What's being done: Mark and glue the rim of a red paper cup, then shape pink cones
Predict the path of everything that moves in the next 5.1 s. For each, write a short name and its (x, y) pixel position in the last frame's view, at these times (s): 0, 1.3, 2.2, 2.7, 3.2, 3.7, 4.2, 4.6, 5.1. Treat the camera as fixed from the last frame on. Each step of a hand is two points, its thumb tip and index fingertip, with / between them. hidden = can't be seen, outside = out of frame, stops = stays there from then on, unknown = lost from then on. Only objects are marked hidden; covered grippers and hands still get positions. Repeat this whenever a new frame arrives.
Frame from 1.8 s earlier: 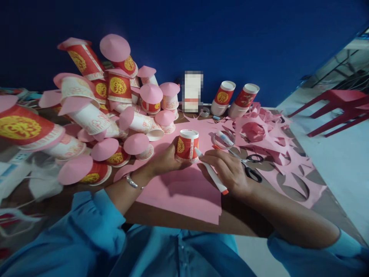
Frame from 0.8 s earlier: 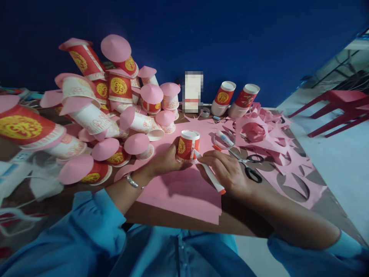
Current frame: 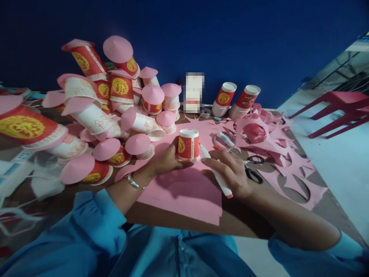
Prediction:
red paper cup with gold emblem: (189, 145) (191, 146) (193, 148) (195, 148) (193, 148) (192, 151) (192, 147) (190, 146) (193, 148)
white marker with red end: (217, 173) (219, 145) (217, 145) (220, 146) (217, 145) stops
left hand: (197, 165)/(190, 142) (194, 167)/(191, 135) (195, 168)/(190, 136) (191, 166)/(192, 137) (193, 167)/(192, 137) (193, 173)/(194, 138) (198, 170)/(191, 136) (199, 165)/(187, 134) (195, 164)/(193, 138)
right hand: (202, 168)/(200, 162) (197, 162)/(208, 134) (196, 167)/(210, 132) (196, 170)/(212, 132) (196, 172)/(210, 132) (198, 172)/(210, 132) (196, 168)/(209, 131) (195, 165)/(207, 131) (197, 167)/(211, 130)

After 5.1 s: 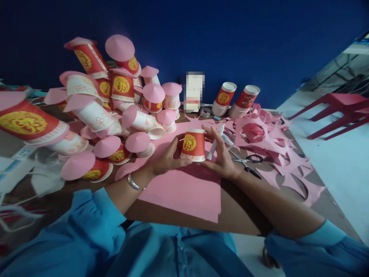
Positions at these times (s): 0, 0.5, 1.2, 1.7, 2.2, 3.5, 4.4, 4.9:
red paper cup with gold emblem: (193, 145) (192, 147) (191, 146) (190, 147) (189, 146) (190, 145) (188, 142) (187, 141)
right hand: (196, 165)/(211, 128) (194, 165)/(206, 131) (193, 164)/(204, 131) (194, 163)/(204, 131) (193, 163)/(204, 131) (193, 159)/(204, 130) (197, 155)/(204, 129) (194, 159)/(207, 129)

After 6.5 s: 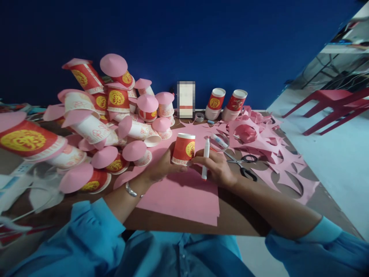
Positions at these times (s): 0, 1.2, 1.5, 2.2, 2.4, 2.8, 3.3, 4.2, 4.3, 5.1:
white marker with red end: (206, 158) (204, 157) (205, 154) (204, 154) (205, 153) (203, 156) (203, 155) (203, 155) (204, 155) (212, 167)
left hand: (187, 168)/(187, 144) (189, 166)/(185, 142) (192, 162)/(179, 139) (192, 160)/(178, 139) (192, 160)/(177, 138) (194, 163)/(181, 140) (190, 162)/(182, 138) stops
right hand: (192, 165)/(189, 162) (195, 161)/(191, 161) (196, 157)/(192, 153) (195, 158)/(191, 153) (196, 157)/(191, 151) (193, 161)/(191, 156) (194, 160)/(192, 156) (193, 160)/(191, 157) (193, 161)/(191, 157) (207, 176)/(195, 151)

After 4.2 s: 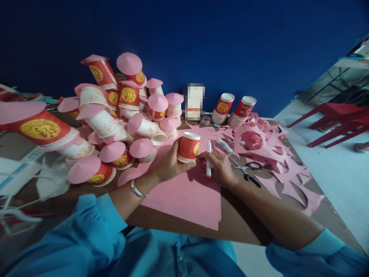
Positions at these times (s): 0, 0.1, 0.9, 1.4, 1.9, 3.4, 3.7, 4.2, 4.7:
white marker with red end: (209, 158) (209, 158) (220, 170) (213, 180) (210, 178) (210, 179) stops
left hand: (196, 163)/(190, 140) (197, 163)/(190, 140) (197, 161)/(187, 141) (201, 166)/(188, 140) (200, 167)/(188, 142) (201, 165)/(186, 142) (201, 166)/(186, 142) (202, 168)/(187, 142) (202, 169)/(187, 143)
right hand: (198, 162)/(197, 158) (198, 162)/(197, 158) (214, 179)/(204, 153) (201, 176)/(196, 169) (199, 176)/(194, 167) (200, 176)/(198, 169) (201, 179)/(198, 172) (200, 175)/(197, 172) (199, 175)/(196, 169)

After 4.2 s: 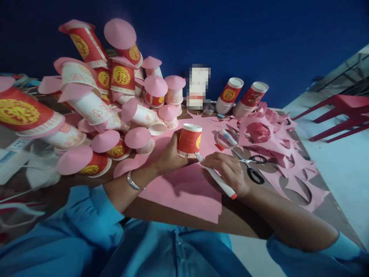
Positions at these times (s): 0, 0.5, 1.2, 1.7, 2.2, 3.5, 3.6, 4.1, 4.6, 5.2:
white marker with red end: (217, 177) (216, 175) (215, 177) (214, 177) (214, 176) (213, 176) (213, 176) (214, 178) (222, 159) (216, 160)
left hand: (203, 161)/(188, 133) (203, 162)/(188, 133) (202, 160)/(187, 133) (202, 159)/(187, 134) (201, 159)/(187, 134) (201, 159)/(186, 132) (201, 159)/(186, 132) (203, 159)/(189, 132) (195, 154)/(193, 136) (187, 151)/(197, 138)
right hand: (202, 169)/(199, 165) (201, 168)/(198, 163) (201, 169)/(197, 166) (200, 169)/(198, 166) (201, 168)/(198, 166) (202, 168)/(197, 164) (202, 168)/(197, 164) (200, 173)/(196, 165) (210, 156)/(204, 147) (203, 160)/(199, 151)

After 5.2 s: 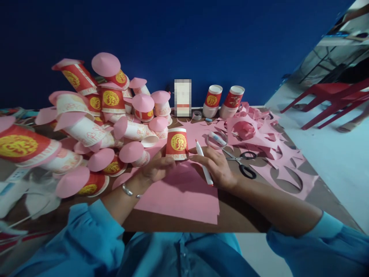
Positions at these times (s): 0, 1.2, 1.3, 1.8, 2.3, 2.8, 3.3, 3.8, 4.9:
white marker with red end: (204, 163) (203, 166) (203, 167) (203, 164) (203, 163) (202, 162) (202, 161) (206, 161) (206, 175)
left hand: (177, 158)/(187, 144) (184, 163)/(187, 143) (183, 162)/(186, 143) (184, 163)/(189, 145) (191, 161)/(177, 137) (190, 162)/(180, 138) (192, 163)/(180, 138) (191, 162)/(180, 139) (192, 165)/(180, 140)
right hand: (193, 164)/(187, 157) (196, 165)/(188, 163) (195, 165)/(188, 163) (198, 162)/(188, 162) (196, 163)/(188, 159) (196, 161)/(187, 160) (195, 161)/(188, 159) (195, 163)/(188, 153) (193, 173)/(189, 164)

